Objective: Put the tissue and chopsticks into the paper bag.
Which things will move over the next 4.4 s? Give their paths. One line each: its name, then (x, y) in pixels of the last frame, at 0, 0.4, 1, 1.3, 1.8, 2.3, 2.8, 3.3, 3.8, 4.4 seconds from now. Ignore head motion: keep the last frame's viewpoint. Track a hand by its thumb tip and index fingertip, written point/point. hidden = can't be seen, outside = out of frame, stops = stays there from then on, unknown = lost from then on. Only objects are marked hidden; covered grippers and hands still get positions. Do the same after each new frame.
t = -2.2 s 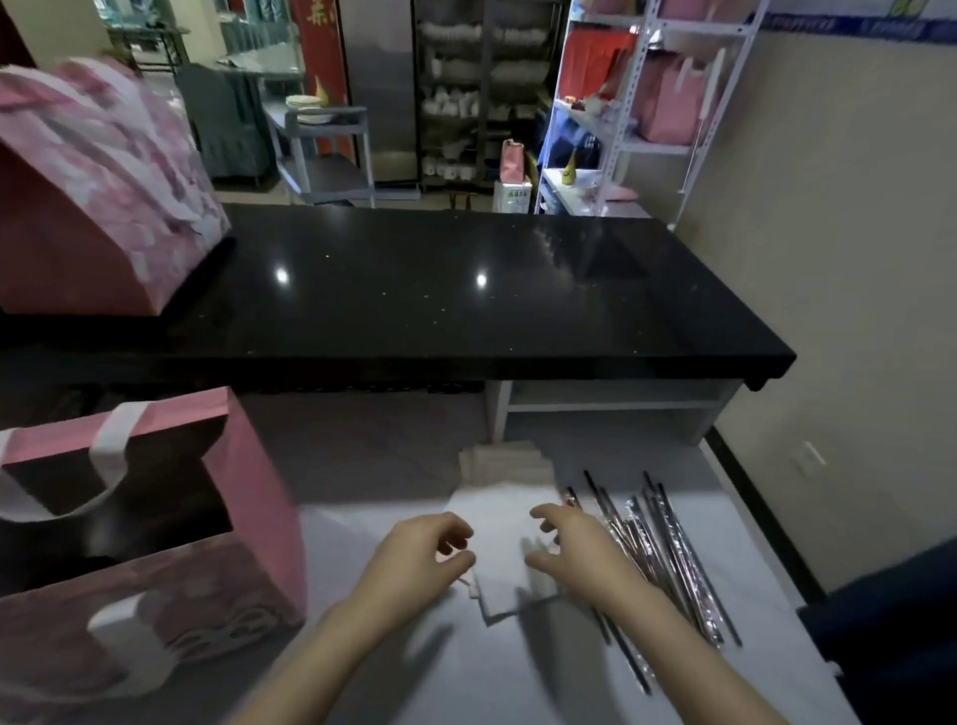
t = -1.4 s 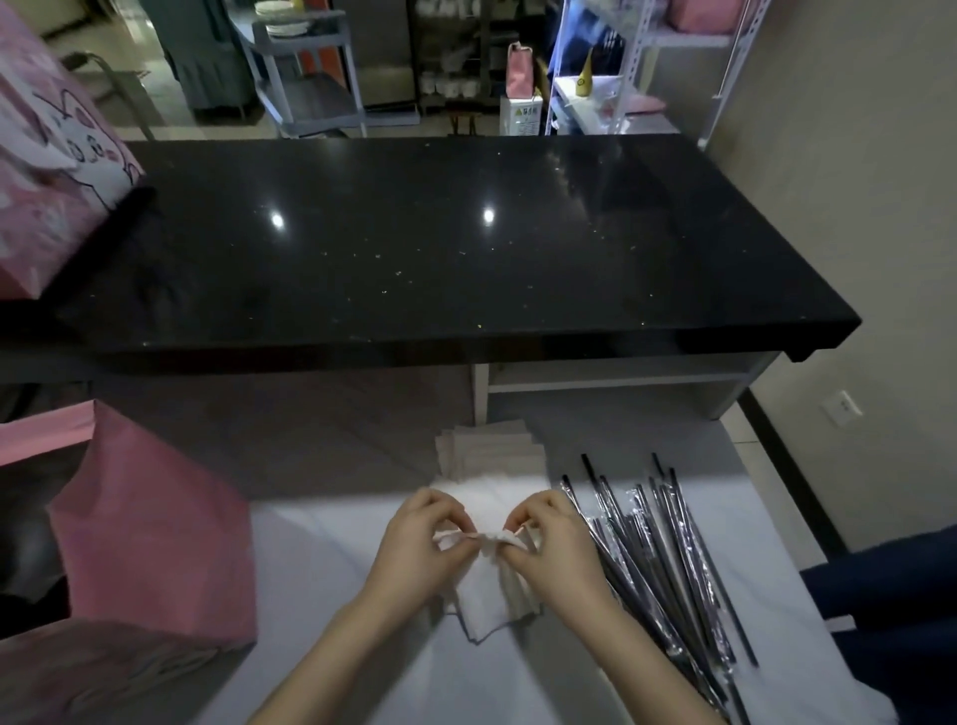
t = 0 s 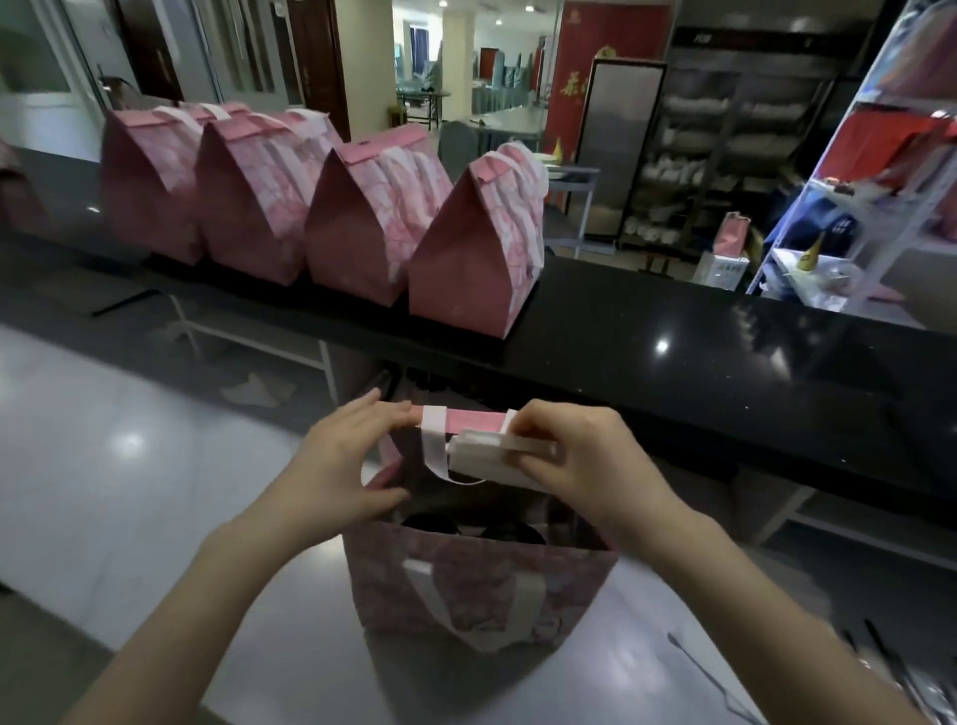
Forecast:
pink patterned bag with white handles: (476, 546) (475, 554) (472, 542) (389, 520) (389, 520) (389, 520) (389, 520) (389, 520) (389, 520) (463, 553)
white folded tissue: (496, 457) (460, 537) (476, 525) stops
pair of wrapped black chopsticks: hidden hidden hidden hidden hidden hidden outside (721, 579) (444, 462) (462, 504)
left hand: (409, 493)/(424, 413) (396, 568)/(418, 430) (482, 492)/(479, 454) (763, 655)/(761, 653) outside outside (948, 722)/(953, 633) (670, 565)/(689, 546) (420, 495)/(422, 398) (356, 506)/(376, 463)
right hand: (512, 457)/(507, 439) (460, 528)/(451, 497) (574, 509)/(570, 503) (825, 689)/(816, 686) outside outside outside (738, 613)/(726, 571) (493, 481)/(471, 462) (513, 507)/(484, 490)

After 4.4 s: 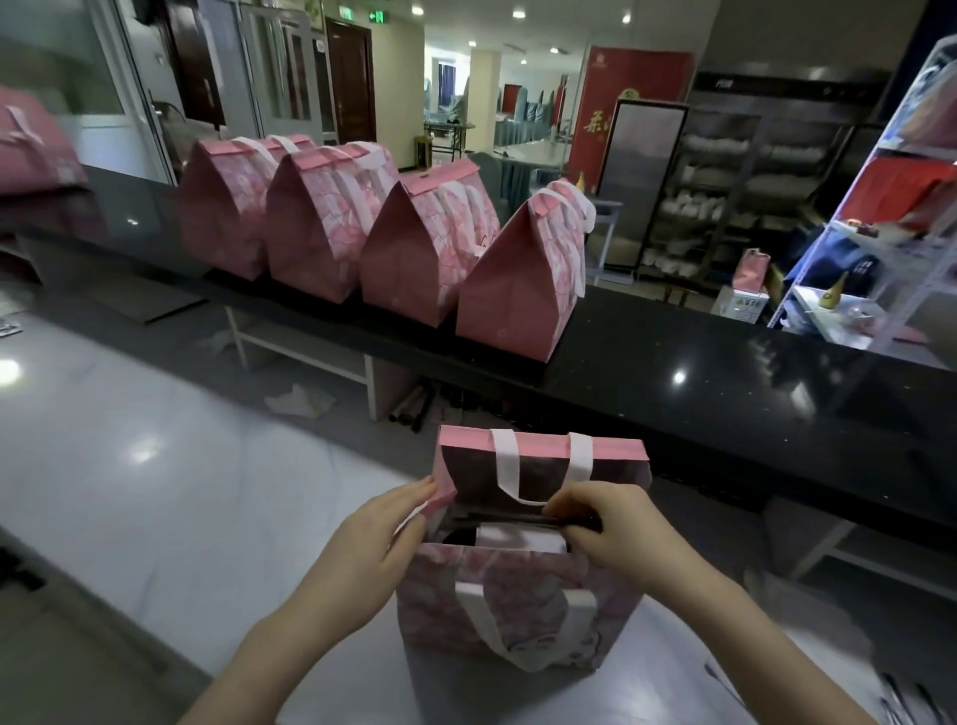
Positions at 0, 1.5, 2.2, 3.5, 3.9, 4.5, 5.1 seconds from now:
pink patterned bag with white handles: (520, 565) (526, 563) (529, 573) (532, 572) (526, 581) (520, 572) (504, 547)
left hand: (420, 514)/(437, 475) (465, 495)/(473, 468) (449, 500)/(463, 486) (478, 478)/(498, 484) (526, 509)/(531, 504) (439, 503)/(448, 491) (433, 527)/(446, 535)
right hand: (565, 524)/(538, 506) (604, 531)/(583, 472) (612, 529)/(616, 519) (604, 510)/(584, 476) (574, 514)/(540, 499) (628, 508)/(616, 502) (602, 539)/(609, 516)

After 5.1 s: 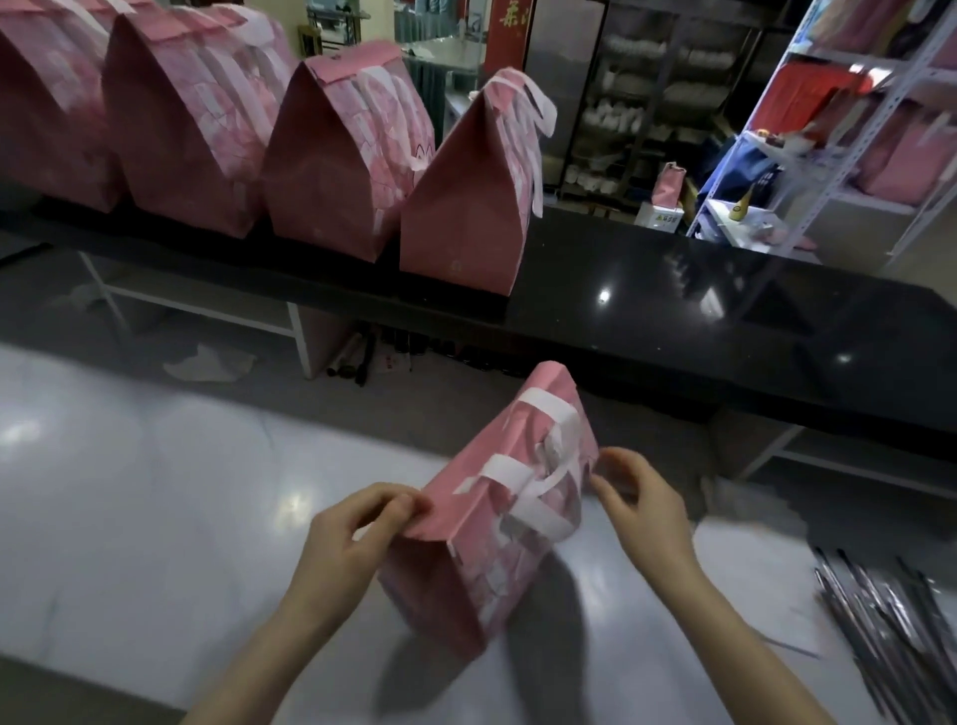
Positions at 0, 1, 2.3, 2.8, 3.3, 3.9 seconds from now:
pink patterned bag with white handles: (493, 508) (403, 688) outside outside outside outside
left hand: (415, 504)/(430, 509) outside/(329, 714) outside outside outside outside
right hand: (589, 480)/(593, 456) outside outside outside outside outside

